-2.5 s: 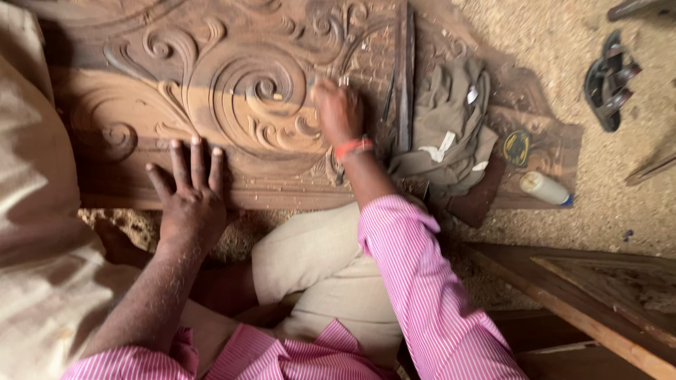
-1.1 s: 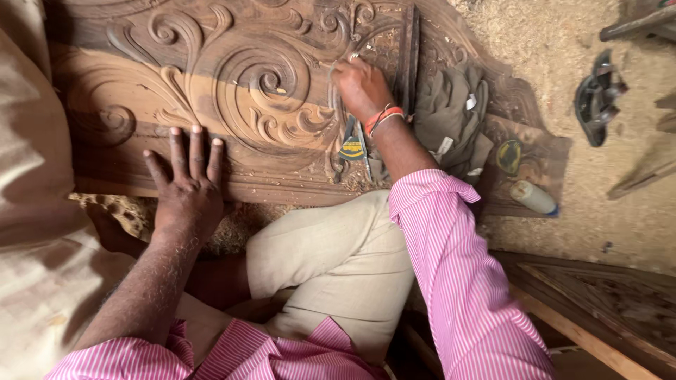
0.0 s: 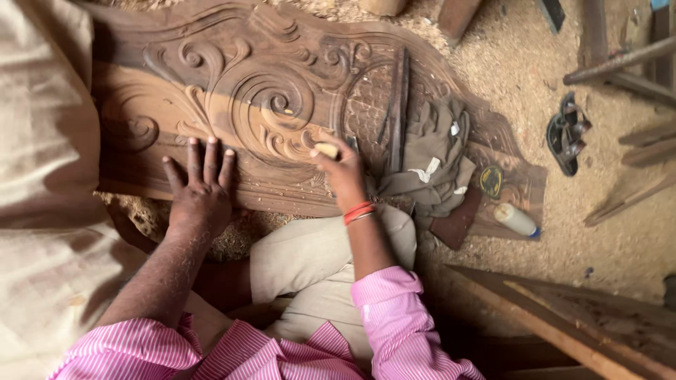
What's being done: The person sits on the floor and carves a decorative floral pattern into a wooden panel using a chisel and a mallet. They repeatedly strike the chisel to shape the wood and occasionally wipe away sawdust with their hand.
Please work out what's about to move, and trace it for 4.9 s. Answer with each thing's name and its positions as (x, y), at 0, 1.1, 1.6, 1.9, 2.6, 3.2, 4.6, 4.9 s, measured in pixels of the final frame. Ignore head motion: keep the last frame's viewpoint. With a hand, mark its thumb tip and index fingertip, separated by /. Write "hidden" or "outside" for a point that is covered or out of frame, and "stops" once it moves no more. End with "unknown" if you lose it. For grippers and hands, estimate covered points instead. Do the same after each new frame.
small folded piece of sandpaper, tan with blue-yellow printed back: (326, 151) (261, 164) (269, 168) (274, 146) (262, 158) (332, 114) (326, 107) (331, 81)
left hand: (245, 205)/(230, 148) (253, 177)/(254, 170) (252, 169)/(251, 169) (262, 156)/(265, 152) (249, 163)/(254, 156) (259, 164)/(243, 131) stops
right hand: (313, 153)/(320, 133) (260, 167)/(257, 163) (267, 164)/(270, 158) (287, 157)/(284, 147) (266, 172)/(259, 158) (330, 112)/(339, 107) (324, 103)/(327, 91) (326, 81)/(333, 71)

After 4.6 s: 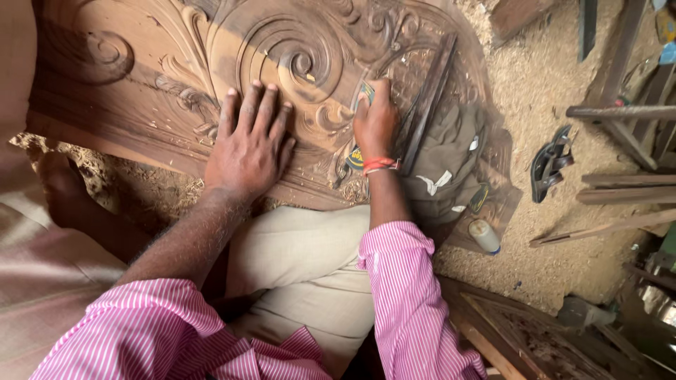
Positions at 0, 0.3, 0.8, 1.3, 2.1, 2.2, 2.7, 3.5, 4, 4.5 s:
small folded piece of sandpaper, tan with blue-yellow printed back: (364, 95) (376, 67) (392, 54) (363, 93) (359, 102) (364, 96) (357, 93) (331, 151) (309, 152) (297, 142)
left hand: (294, 139)/(285, 98) (293, 141)/(283, 99) (295, 141)/(287, 98) (293, 140)/(284, 99) (293, 143)/(283, 102) (294, 142)/(283, 102) (292, 140)/(281, 98) (262, 178)/(269, 131) (219, 185)/(228, 140) (202, 72)/(154, 17)
right hand: (364, 90)/(371, 78) (371, 66)/(382, 58) (383, 57)/(396, 49) (360, 96)/(367, 84) (357, 103)/(365, 90) (361, 97)/(369, 85) (360, 88)/(366, 79) (331, 151)/(333, 142) (323, 148)/(312, 142) (315, 135)/(302, 128)

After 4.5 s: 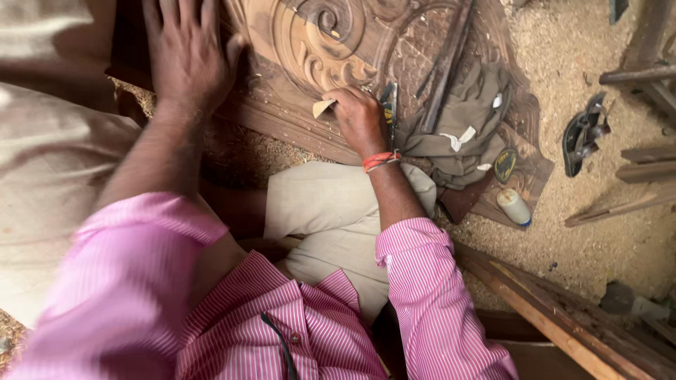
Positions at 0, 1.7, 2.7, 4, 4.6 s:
small folded piece of sandpaper, tan with blue-yellow printed back: (323, 107) (337, 101) outside (330, 28) outside
right hand: (340, 101)/(329, 94) (352, 85)/(346, 88) outside (328, 45)/(327, 29) outside

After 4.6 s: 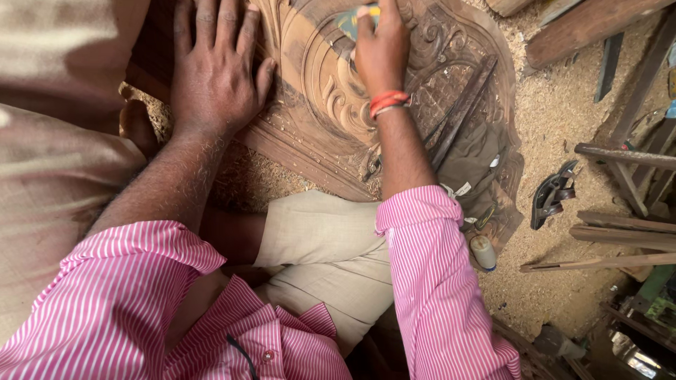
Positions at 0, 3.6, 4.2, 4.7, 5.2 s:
small folded piece of sandpaper, tan with blue-yellow printed back: (357, 20) (379, 98) (417, 101) (427, 37) (430, 44)
right hand: (363, 11)/(367, 2) (389, 88)/(385, 77) (416, 101)/(419, 91) (434, 42)/(431, 31) (441, 50)/(432, 37)

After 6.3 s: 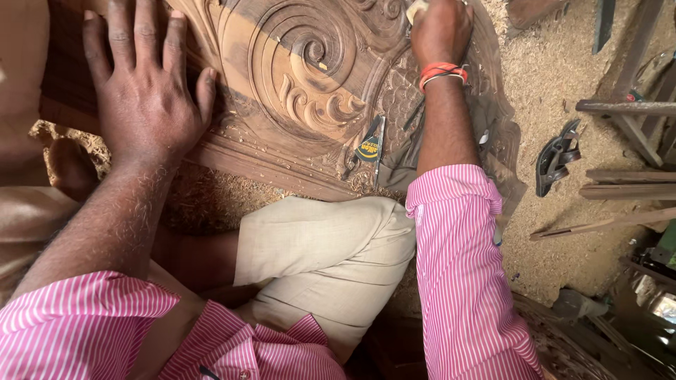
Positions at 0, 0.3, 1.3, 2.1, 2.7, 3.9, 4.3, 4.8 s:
small folded piece of sandpaper, tan with blue-yellow printed back: (417, 12) (414, 14) (388, 47) hidden hidden hidden hidden (369, 17)
left hand: (209, 65)/(174, 5) (211, 64)/(174, 4) (205, 69)/(165, 4) (203, 73)/(163, 10) (199, 77)/(153, 18) (199, 80)/(153, 15) (198, 75)/(160, 10) (202, 85)/(161, 26)
right hand: (420, 12)/(428, 1) (416, 14)/(431, 7) (388, 46)/(385, 39) (368, 35)/(365, 29) (381, 40)/(368, 26) (380, 60)/(380, 54) (365, 64)/(368, 62) (369, 22)/(366, 21)

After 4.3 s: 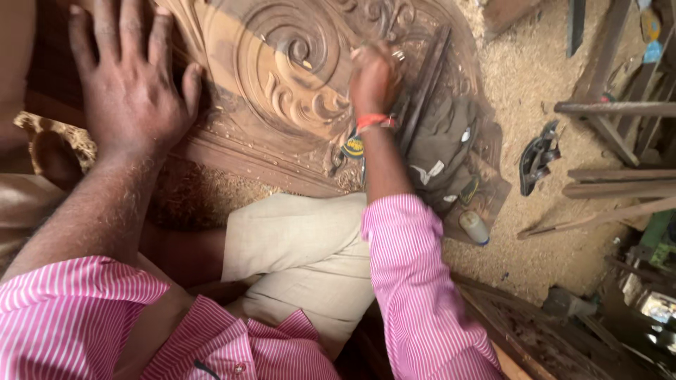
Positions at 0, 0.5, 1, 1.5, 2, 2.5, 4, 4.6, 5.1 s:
small folded piece of sandpaper, tan with blue-yellow printed back: hidden (365, 7) hidden hidden hidden outside hidden hidden (293, 171)
left hand: (193, 60)/outside (200, 72)/(159, 14) (200, 67)/(159, 6) (197, 65)/(158, 3) (197, 62)/(159, 1) (197, 60)/(156, 1) (194, 50)/outside (184, 34)/outside (184, 90)/(122, 24)
right hand: (363, 54)/(366, 52) (366, 12)/(363, 11) outside outside outside outside outside (246, 35)/(228, 23) (307, 171)/(293, 159)

